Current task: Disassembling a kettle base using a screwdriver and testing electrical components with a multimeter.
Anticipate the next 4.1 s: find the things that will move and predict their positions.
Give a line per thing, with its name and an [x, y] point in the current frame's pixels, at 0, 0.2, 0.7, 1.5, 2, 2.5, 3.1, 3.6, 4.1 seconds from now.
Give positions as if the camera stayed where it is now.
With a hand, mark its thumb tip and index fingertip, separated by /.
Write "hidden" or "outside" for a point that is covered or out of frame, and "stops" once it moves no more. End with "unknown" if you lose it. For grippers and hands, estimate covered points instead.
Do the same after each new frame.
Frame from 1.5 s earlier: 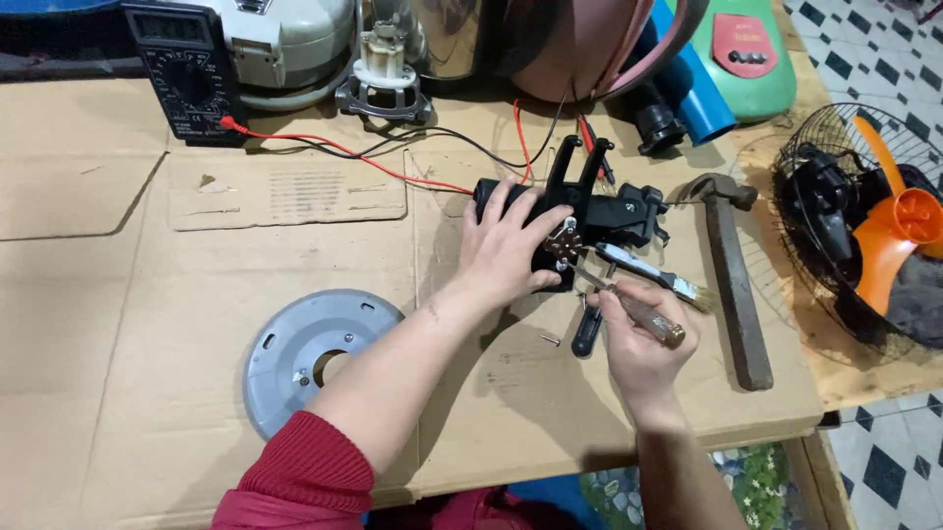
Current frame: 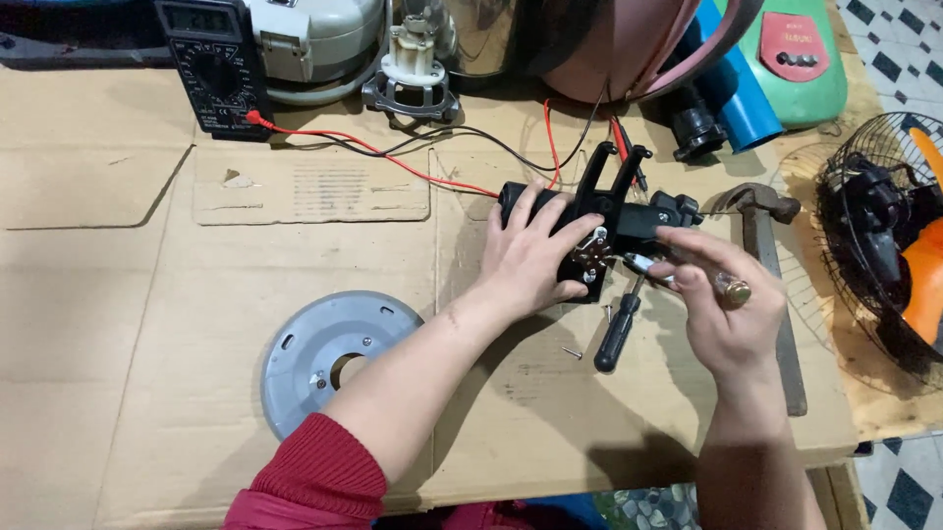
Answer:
screwdriver with translucent amber handle: [707, 280] [682, 289] [680, 284] [683, 283] [693, 279] [677, 280] [665, 262] [709, 285] [676, 283]
right hand: [681, 260]/[670, 238] [665, 295]/[658, 268] [649, 279]/[660, 267] [637, 266]/[665, 272] [654, 254]/[675, 257] [637, 263]/[636, 259] [630, 243]/[641, 243] [657, 279]/[678, 265] [646, 283]/[645, 276]

